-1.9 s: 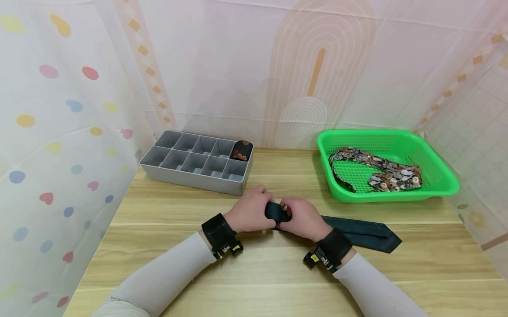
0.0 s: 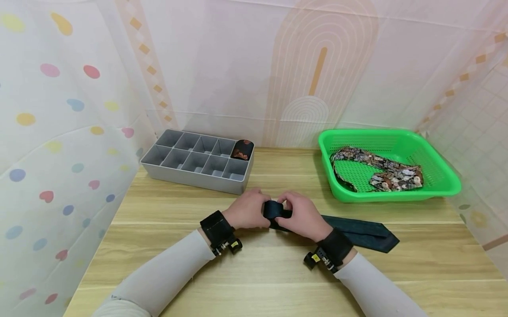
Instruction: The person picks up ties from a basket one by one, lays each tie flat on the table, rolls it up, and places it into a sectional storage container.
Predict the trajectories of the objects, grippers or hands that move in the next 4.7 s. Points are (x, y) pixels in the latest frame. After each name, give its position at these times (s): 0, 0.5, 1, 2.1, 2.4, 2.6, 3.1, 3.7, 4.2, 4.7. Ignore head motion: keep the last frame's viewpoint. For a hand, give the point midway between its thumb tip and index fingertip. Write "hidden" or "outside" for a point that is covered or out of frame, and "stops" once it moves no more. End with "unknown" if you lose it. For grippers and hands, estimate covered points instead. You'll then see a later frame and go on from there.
dark green necktie: (333, 224) (274, 210) (276, 212) (274, 212) (274, 212) (273, 211) (272, 207) (277, 213) stops
right hand: (265, 211) (265, 216) (265, 221) (260, 212) (261, 211) (263, 211) (267, 211) (263, 220) stops

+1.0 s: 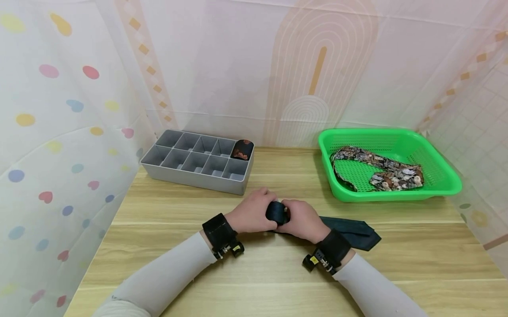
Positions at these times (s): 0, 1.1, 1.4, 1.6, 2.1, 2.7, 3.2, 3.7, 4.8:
left hand: (265, 215) (260, 219) (260, 218) (259, 217) (257, 209) (264, 215) (258, 218) (258, 215) (258, 211)
right hand: (265, 221) (260, 212) (261, 211) (263, 211) (267, 211) (263, 220) (262, 222) (264, 221) (265, 211)

